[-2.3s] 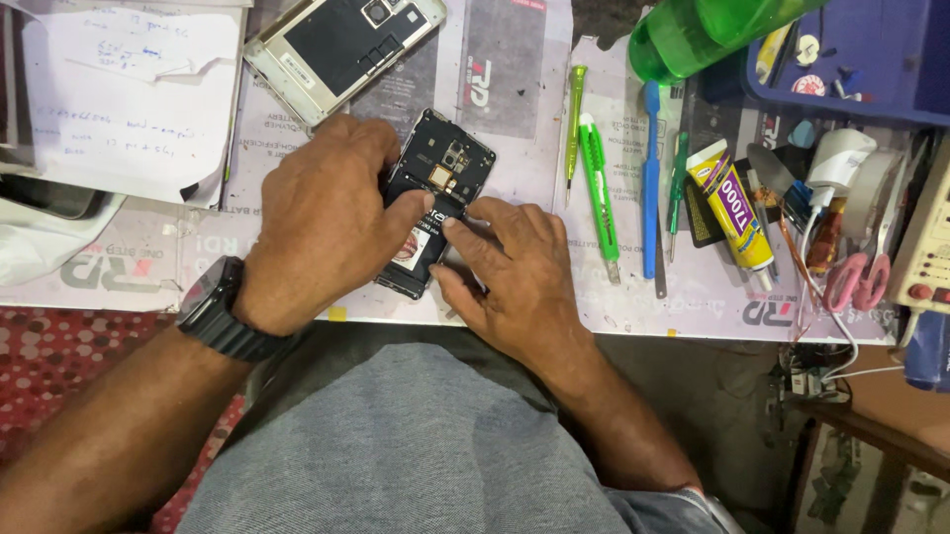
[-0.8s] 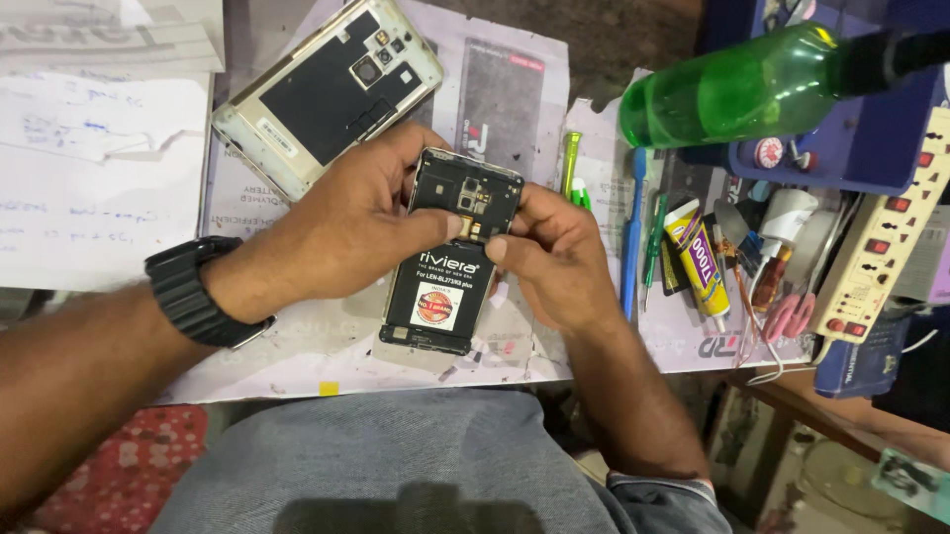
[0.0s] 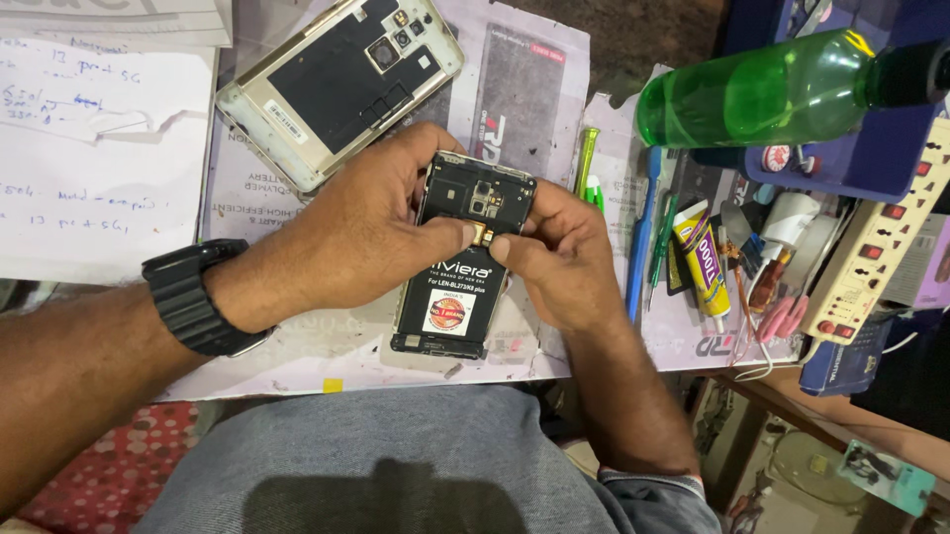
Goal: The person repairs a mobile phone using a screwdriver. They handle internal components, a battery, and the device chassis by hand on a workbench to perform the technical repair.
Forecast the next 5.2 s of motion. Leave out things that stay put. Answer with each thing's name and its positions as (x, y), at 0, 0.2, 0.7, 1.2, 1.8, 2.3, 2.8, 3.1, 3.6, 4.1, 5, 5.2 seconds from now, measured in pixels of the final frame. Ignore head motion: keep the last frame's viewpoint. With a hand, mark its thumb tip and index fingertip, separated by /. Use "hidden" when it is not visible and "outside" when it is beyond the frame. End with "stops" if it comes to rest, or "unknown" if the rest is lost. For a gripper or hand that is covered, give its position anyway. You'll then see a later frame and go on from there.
left hand: (462, 230)/(462, 192) (469, 234)/(461, 197) (470, 229)/(453, 199) (472, 230)/(456, 195) (468, 224)/(455, 179) (467, 238)/(460, 164) (462, 236)/(456, 169) stops

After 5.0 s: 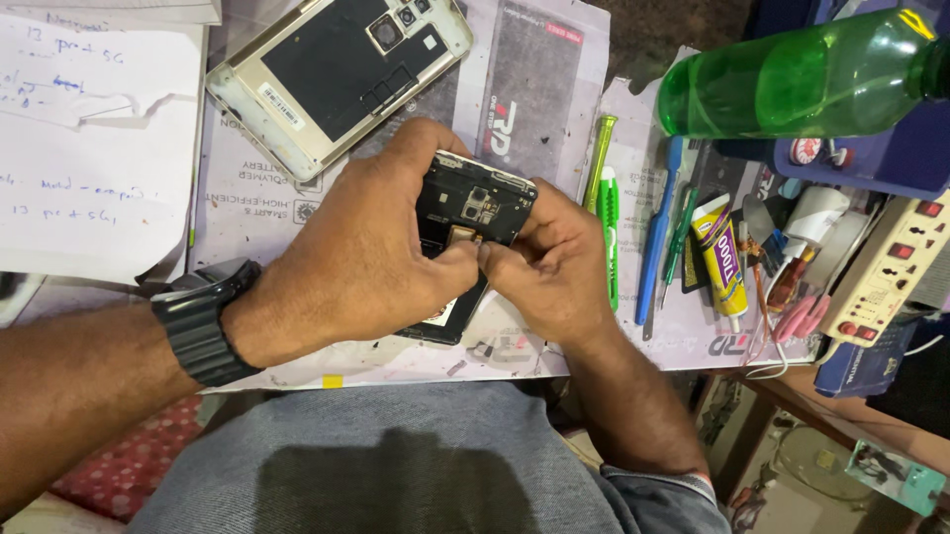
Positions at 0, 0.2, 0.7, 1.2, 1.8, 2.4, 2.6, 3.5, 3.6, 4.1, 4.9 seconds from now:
opened black phone with battery: (459, 248) (458, 248) (463, 250) (472, 228) (480, 248) (471, 241) (469, 240) (462, 246) stops
left hand: (469, 247)/(455, 174) (463, 245)/(455, 170) (472, 240)/(471, 173) (473, 216)/(469, 144) (487, 233)/(484, 161) (484, 229)/(482, 153) (472, 223)/(481, 155) (468, 225)/(475, 159) (469, 226)/(475, 158) (444, 237)/(475, 167) (435, 243)/(469, 154)
right hand: (486, 248)/(476, 212) (488, 250)/(477, 210) (496, 248)/(491, 195) (503, 224)/(512, 198) (510, 232)/(518, 216) (503, 236)/(516, 208) (510, 237)/(515, 211) (506, 247)/(514, 224) (508, 245)/(514, 219) (480, 241)/(489, 201) (471, 239)/(469, 200)

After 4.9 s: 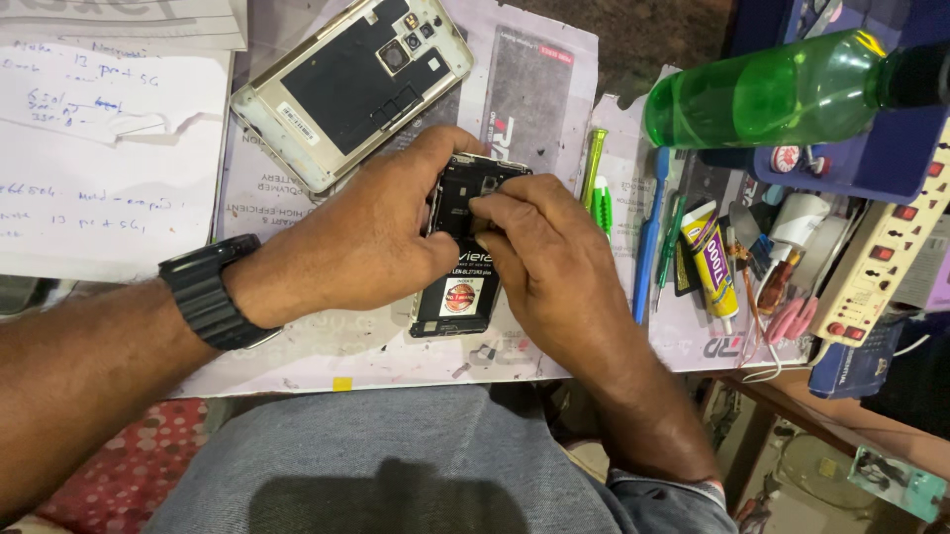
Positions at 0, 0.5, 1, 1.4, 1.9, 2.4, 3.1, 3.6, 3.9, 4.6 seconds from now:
left hand: (446, 245)/(477, 162) (448, 242)/(475, 157) (455, 230)/(478, 177) (471, 227)/(474, 179) (465, 224)/(478, 179) (466, 225)/(480, 177) (468, 224)/(475, 179) (466, 223)/(475, 180) (474, 222)/(474, 185) (476, 223)/(471, 182)
right hand: (480, 241)/(479, 203) (478, 236)/(483, 218) (483, 229)/(488, 218) (481, 225)/(484, 212) (522, 222)/(543, 184) (522, 218)/(535, 148) (504, 226)/(521, 151) (503, 226)/(522, 148) (502, 226)/(520, 149) (510, 227)/(523, 145)

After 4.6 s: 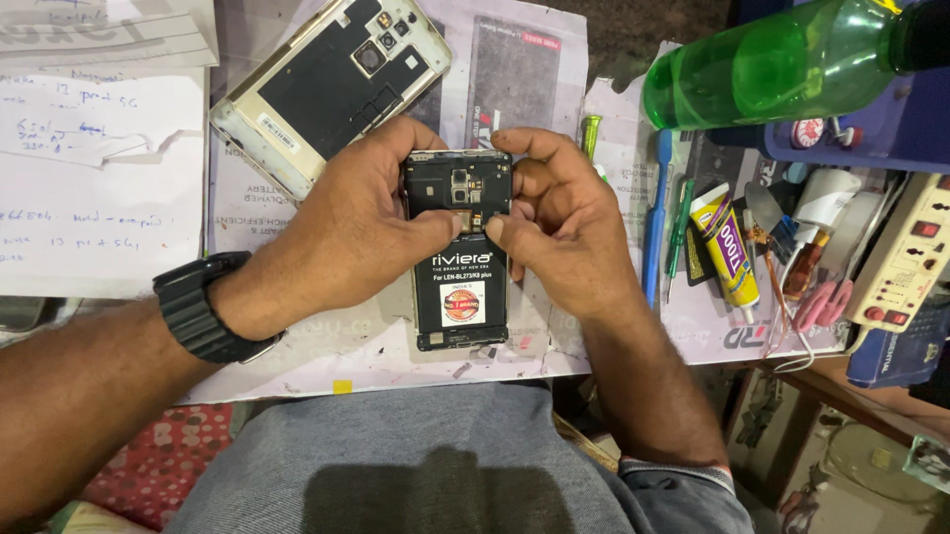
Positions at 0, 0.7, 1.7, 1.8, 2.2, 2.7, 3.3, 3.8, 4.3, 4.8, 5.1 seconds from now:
opened black phone with battery: (460, 249) (464, 249) (471, 251) (470, 255) (471, 266) (464, 260) (468, 248) (467, 248) (477, 244) (475, 244) (469, 247)
left hand: (458, 221)/(451, 180) (460, 223)/(457, 177) (463, 227)/(454, 185) (460, 233)/(445, 194) (468, 230)/(467, 189) (463, 229)/(457, 185) (463, 223)/(458, 173) (464, 225)/(459, 182) (471, 223)/(470, 178) (474, 221)/(473, 181) (471, 224)/(464, 182)
right hand: (494, 223)/(502, 140) (492, 219)/(503, 139) (497, 226)/(506, 143) (496, 234)/(504, 154) (497, 235)/(500, 151) (504, 238)/(506, 140) (502, 232)/(511, 134) (596, 219)/(626, 170) (515, 245)/(508, 194) (583, 198)/(607, 141) (559, 216)/(567, 167)

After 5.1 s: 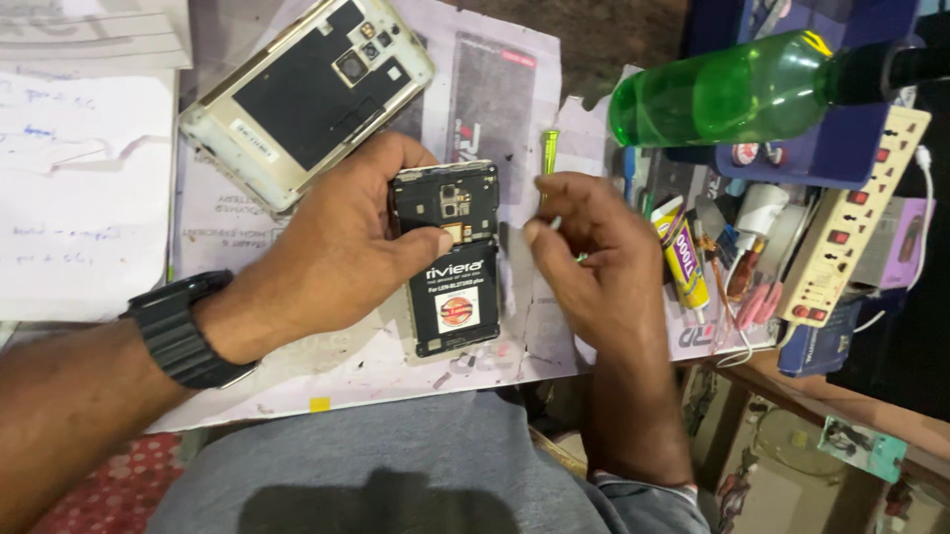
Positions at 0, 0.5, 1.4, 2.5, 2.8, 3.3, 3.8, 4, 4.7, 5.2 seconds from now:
opened black phone with battery: (448, 258) (454, 250) (456, 247) (458, 248) (459, 248) (457, 248) (456, 247) (455, 249) (469, 245) (467, 251)
right hand: (534, 228)/(542, 181) (481, 247)/(471, 220) (487, 242)/(472, 216) (487, 242)/(464, 212) (488, 245)/(464, 212) (487, 244)/(463, 210) (487, 248)/(471, 215) (485, 247)/(470, 214) (493, 236)/(478, 202) (485, 236)/(468, 205)

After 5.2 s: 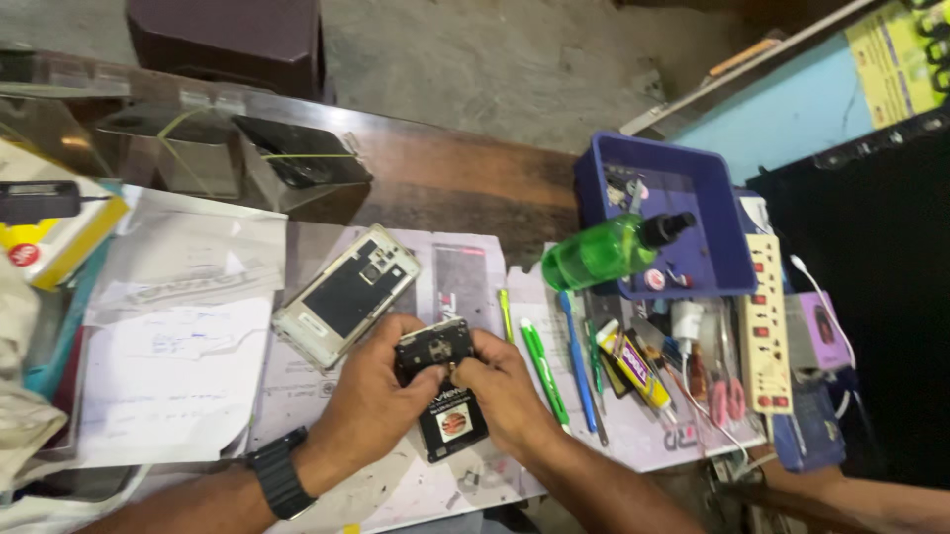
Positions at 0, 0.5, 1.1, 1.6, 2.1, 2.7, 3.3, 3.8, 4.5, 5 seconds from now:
opened black phone with battery: (444, 389) (443, 390) (435, 382) (438, 393) (435, 391) (427, 388) (428, 389) (424, 393) stops
yellow-green precision screwdriver: (506, 317) (506, 317) (506, 317) (506, 317) (506, 317) (506, 317) (506, 317) (518, 317) (513, 384) (515, 381)
right hand: (458, 375)/(440, 355) (454, 372)/(441, 359) (461, 378)/(454, 359) (456, 378)/(452, 366) (469, 384)/(454, 359) (454, 374)/(440, 363) (533, 382)/(538, 347) (519, 357)/(513, 322) (480, 388)/(494, 372) (482, 385)/(492, 370)

